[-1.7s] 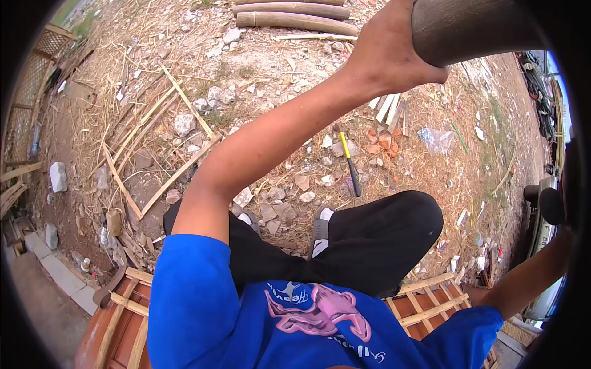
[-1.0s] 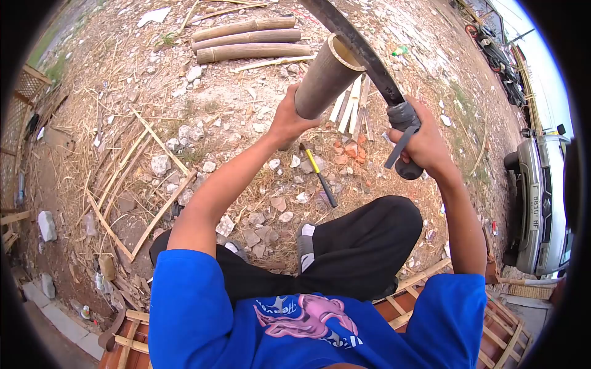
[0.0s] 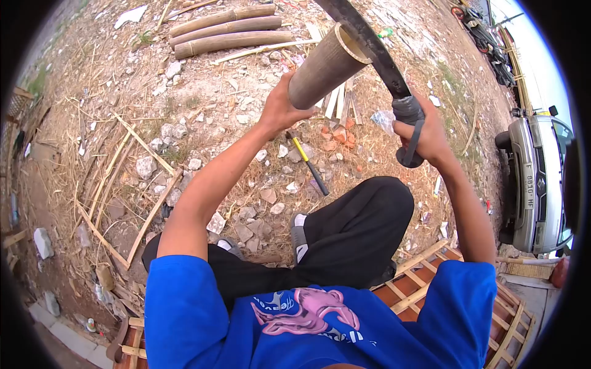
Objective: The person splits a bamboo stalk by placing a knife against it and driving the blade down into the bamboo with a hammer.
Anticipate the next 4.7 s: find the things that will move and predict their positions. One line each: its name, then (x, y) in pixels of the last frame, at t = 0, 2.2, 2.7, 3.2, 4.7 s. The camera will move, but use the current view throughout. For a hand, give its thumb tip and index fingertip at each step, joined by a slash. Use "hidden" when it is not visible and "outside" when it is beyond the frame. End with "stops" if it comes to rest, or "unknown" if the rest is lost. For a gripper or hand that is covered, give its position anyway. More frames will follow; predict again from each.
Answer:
hollow bamboo tube: (319, 74) (308, 80) (308, 80) (308, 80) (288, 99)
machete with black wrapped handle: (383, 65) (362, 50) (367, 58) (355, 53) (328, 89)
left hand: (314, 111)/(297, 73) outside (367, 1)/(315, 9) outside (320, 117)/(302, 78)
right hand: (395, 125)/(395, 104) (390, 109)/(394, 97) (391, 119)/(395, 106) (393, 122)/(397, 109) (384, 153)/(385, 129)

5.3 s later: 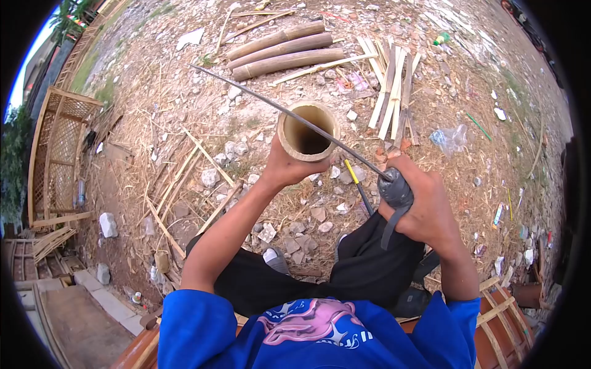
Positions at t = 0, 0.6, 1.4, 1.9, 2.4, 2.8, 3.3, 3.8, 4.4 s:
machete with black wrapped handle: (323, 135) (332, 139) (321, 127) (325, 126) (315, 129) (327, 128) (337, 113) (334, 118) (339, 121)
left hand: (331, 163)/(311, 117) (338, 167)/(317, 122) (332, 164)/(314, 121) (334, 164)/(315, 116) outside outside outside outside outside
right hand: (386, 200)/(390, 173) (392, 203)/(396, 174) (383, 200)/(389, 173) (389, 201)/(395, 174) (386, 197)/(385, 176) (388, 199)/(393, 174) (396, 187)/(402, 161) (395, 190)/(402, 164) (396, 192)/(404, 166)

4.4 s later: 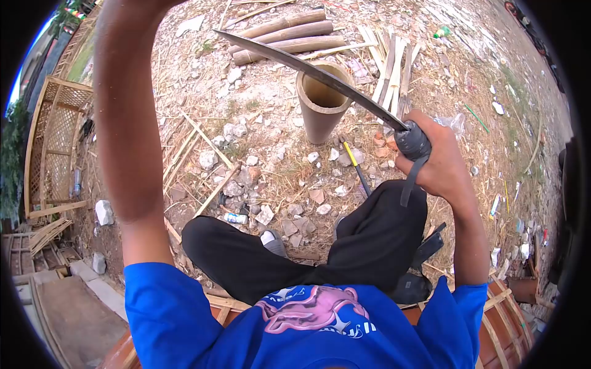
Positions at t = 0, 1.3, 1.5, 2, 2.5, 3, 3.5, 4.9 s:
hollow bamboo tube: (322, 107) (313, 87) (310, 52) (302, 82) (291, 78) (298, 75) (298, 79) (289, 76)
machete with black wrapped handle: (344, 89) (342, 72) (464, 11) (341, 55) (321, 46) (335, 48) (349, 60) (314, 54)
left hand: outside (335, 115)/(299, 86) (323, 68)/(291, 42) (319, 131)/(273, 103) (311, 94)/(283, 70) (316, 96)/(288, 69) (317, 96)/(291, 68) (312, 76)/(279, 53)
right hand: (399, 159)/(406, 135) (382, 130)/(390, 105) (468, 102)/(472, 63) (380, 106)/(384, 87) (371, 89)/(368, 66) (377, 90)/(376, 57) (377, 91)/(377, 70) (343, 108)/(348, 83)

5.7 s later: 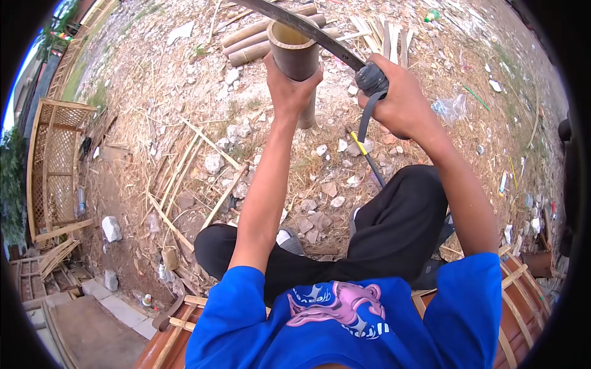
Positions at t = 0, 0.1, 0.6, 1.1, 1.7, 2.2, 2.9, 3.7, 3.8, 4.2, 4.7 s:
hollow bamboo tube: (297, 66) (298, 66) (299, 66) (268, 68) (268, 68) (268, 68) (258, 79) (262, 78) (262, 80) (258, 81) (246, 89)
machete with black wrapped handle: (326, 42) (327, 42) (329, 41) (324, 33) (271, 53) (272, 59) (284, 56) (294, 62) (296, 63) (299, 64) (301, 59)
right hand: (364, 94)/(370, 80) (365, 95)/(372, 81) (369, 95)/(375, 80) (369, 90)/(370, 73) (299, 99)/(318, 73) outside outside/(256, 4) outside/(266, 2) (263, 2)/(266, 3) (266, 4)/(273, 5) outside

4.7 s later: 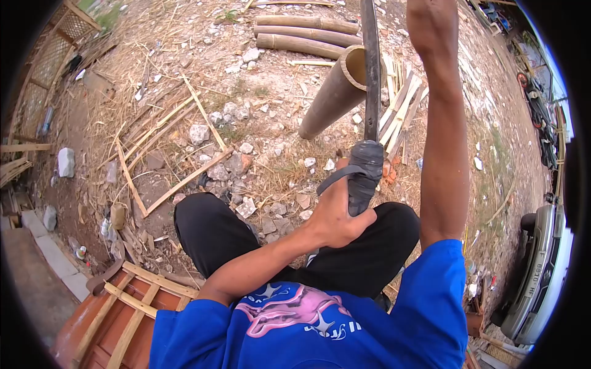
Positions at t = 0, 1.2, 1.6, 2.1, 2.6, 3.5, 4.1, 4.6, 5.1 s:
hollow bamboo tube: (336, 94) (336, 94) (336, 94) (336, 94) (336, 94) (336, 94) (371, 101) (370, 99) (382, 64)
machete with black wrapped handle: (373, 92) (378, 109) (356, 102) (356, 104) (356, 96) (365, 81) (423, 100) (436, 95) (529, 125)
left hand: (369, 212)/(353, 156) (377, 203)/(360, 161) (342, 200)/(337, 144) (321, 195)/(330, 145) (326, 190)/(333, 146) (340, 183)/(337, 144) (358, 203)/(358, 180) (363, 220)/(365, 205) (355, 253)/(366, 234)
right hand: outside outside (319, 52)/(311, 23) (289, 57)/(281, 27) (290, 42)/(284, 16) (415, 56)/(410, 41) (404, 157)/(413, 134) (428, 144)/(437, 126) (489, 148)/(495, 153)

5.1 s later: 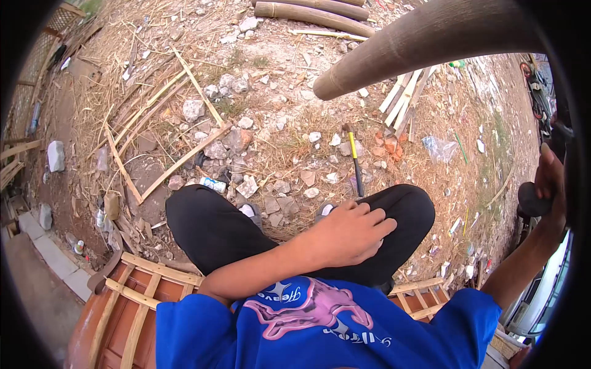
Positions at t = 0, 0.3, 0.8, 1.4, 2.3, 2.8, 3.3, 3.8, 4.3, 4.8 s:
hollow bamboo tube: (420, 42) (353, 48) (363, 61) (353, 60) (349, 61) (344, 54) (353, 61) (346, 72) (331, 55) (330, 46)
machete with black wrapped handle: (557, 138) (425, 51) (419, 53) (415, 62) (411, 83) (409, 76) (420, 86) (407, 100) (392, 89) (394, 81)
left hand: (376, 245)/(387, 225) (376, 255)/(390, 236) (376, 231)/(388, 208) (372, 84)/(351, 44) (361, 86)/(347, 48) (357, 82)/(348, 44) (367, 91)/(356, 49) (361, 103)/(347, 59) (353, 97)/(344, 62) (345, 90)/(336, 69)
right hand: (519, 150)/(522, 155) (420, 99)/(425, 89) (418, 120)/(419, 98) (415, 135)/(418, 128) (401, 140)/(403, 123) (396, 132)/(400, 126) (410, 150)/(411, 143) (394, 168)/(401, 158) (376, 167)/(375, 138) (364, 167)/(383, 127)

